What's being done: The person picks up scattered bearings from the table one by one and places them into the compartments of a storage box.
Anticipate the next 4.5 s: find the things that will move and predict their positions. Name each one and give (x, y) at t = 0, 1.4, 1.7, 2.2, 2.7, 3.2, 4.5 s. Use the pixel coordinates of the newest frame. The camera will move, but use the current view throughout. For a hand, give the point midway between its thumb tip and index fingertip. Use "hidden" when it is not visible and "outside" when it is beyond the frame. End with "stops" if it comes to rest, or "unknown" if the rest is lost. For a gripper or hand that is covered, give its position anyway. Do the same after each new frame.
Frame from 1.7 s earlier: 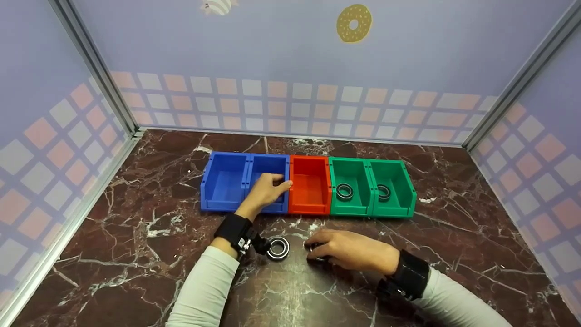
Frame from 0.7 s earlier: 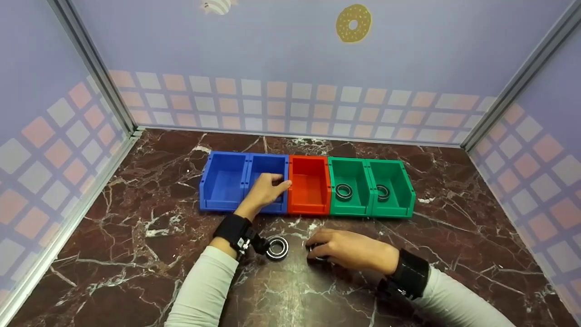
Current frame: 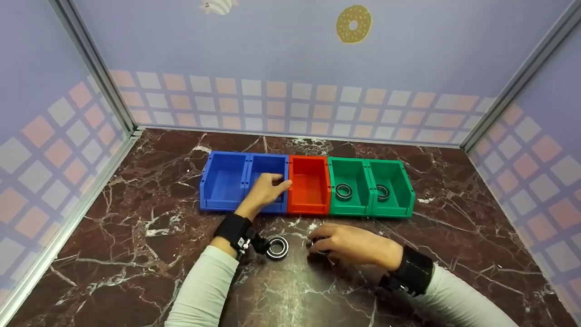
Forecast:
black and silver ball bearing: (319, 251) (320, 222) (319, 216) (316, 207) (315, 196) (314, 186) (311, 181)
right hand: (315, 250) (310, 225) (308, 220) (308, 209) (307, 197) (307, 188) (304, 181)

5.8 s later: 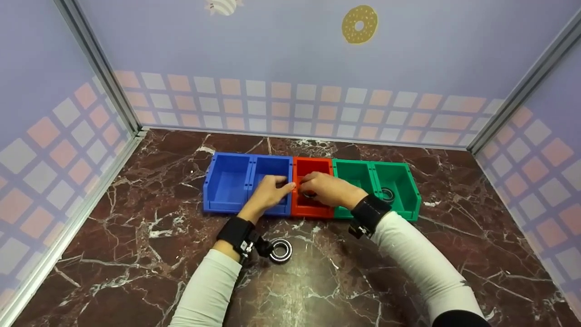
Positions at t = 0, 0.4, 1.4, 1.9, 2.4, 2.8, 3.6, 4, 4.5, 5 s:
right hand: (302, 193) (303, 192) (303, 196) (304, 196) (304, 197) (305, 192) (361, 176) (369, 179) stops

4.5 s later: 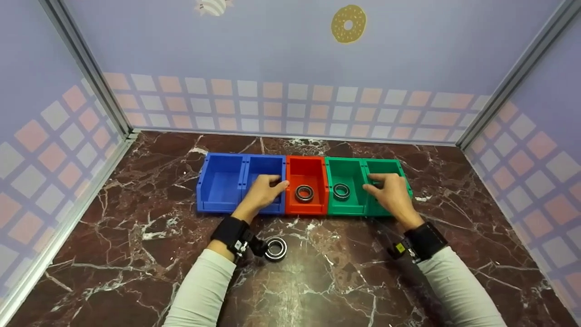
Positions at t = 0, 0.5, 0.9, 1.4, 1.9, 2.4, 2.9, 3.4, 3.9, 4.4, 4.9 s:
left hand: (282, 175) (280, 173) (281, 188) (290, 230) (287, 248) (284, 252) (280, 253) stops

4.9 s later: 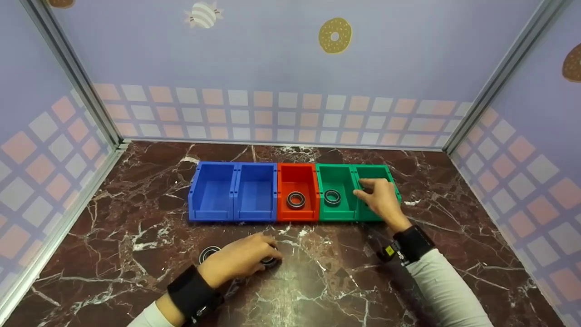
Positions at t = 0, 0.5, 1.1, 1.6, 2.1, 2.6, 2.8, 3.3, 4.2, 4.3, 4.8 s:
black and silver ball bearing: (269, 257) (267, 254) (264, 243) (262, 232) (261, 218) (260, 204) (260, 201) (260, 192) (259, 183) stops
left hand: (269, 260) (267, 257) (266, 246) (265, 235) (266, 222) (265, 208) (266, 204) (267, 195) (264, 184) stops

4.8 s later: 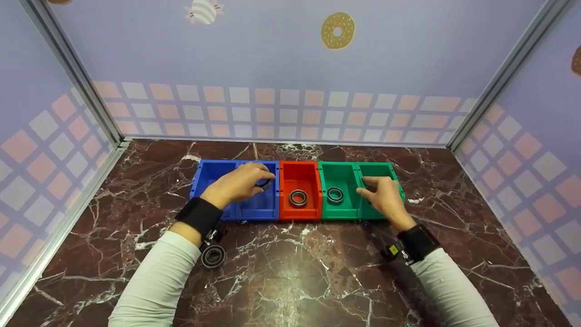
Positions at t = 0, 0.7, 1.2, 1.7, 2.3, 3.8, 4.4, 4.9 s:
black and silver ball bearing: (261, 182) (261, 184) (262, 187) (263, 190) (264, 192) stops
left hand: (266, 182) (266, 184) (265, 184) (266, 188) (264, 192) stops

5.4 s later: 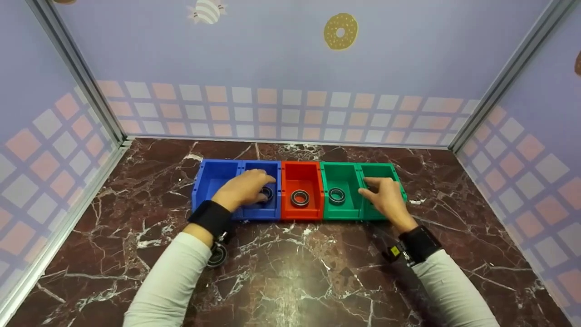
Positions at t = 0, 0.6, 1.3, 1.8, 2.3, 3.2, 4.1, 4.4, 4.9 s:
left hand: (269, 187) (258, 199) (239, 231) (234, 247) (227, 253) (219, 256) (221, 254) (222, 252) (222, 248)

